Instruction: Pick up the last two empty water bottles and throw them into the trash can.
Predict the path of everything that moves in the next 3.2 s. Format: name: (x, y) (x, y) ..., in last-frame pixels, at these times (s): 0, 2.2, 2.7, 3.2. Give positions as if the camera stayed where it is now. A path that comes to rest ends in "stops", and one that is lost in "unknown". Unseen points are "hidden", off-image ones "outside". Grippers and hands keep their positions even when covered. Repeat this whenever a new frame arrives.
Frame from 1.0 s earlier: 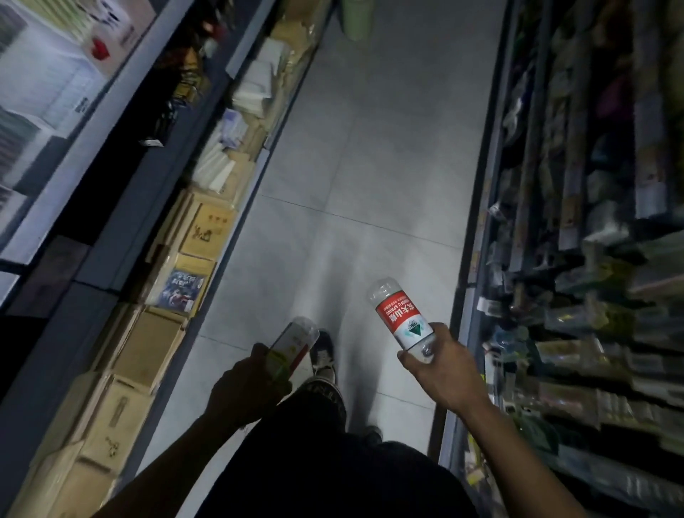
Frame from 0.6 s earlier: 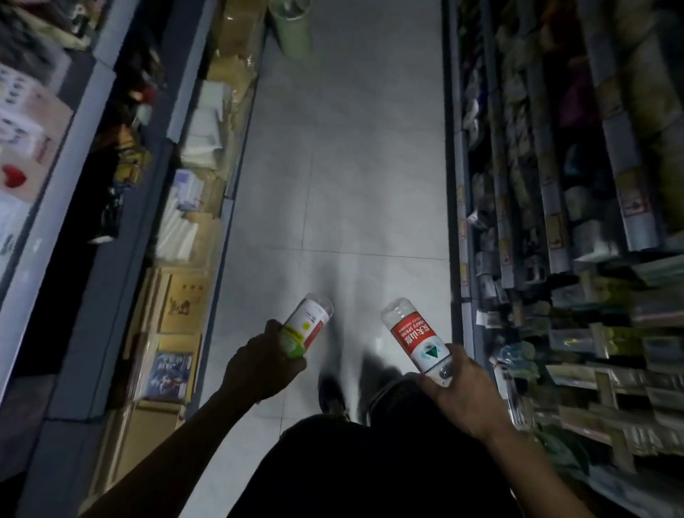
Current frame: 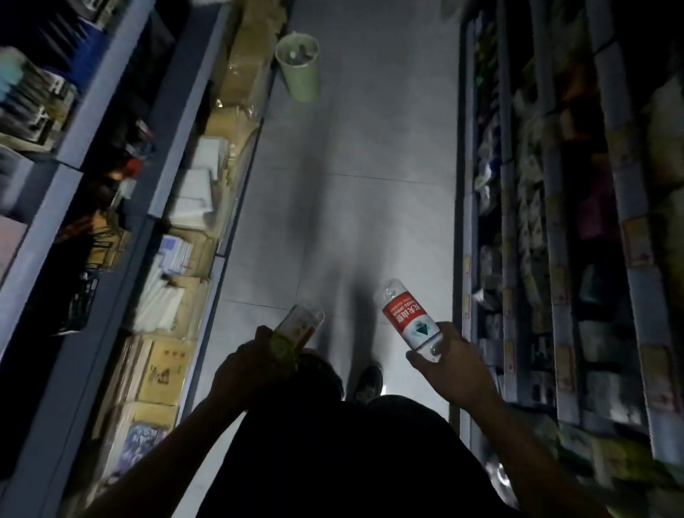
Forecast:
clear water bottle with red and white label: (411, 319) hidden outside outside
clear bottle with white, yellow-green and red label: (296, 330) hidden hidden outside

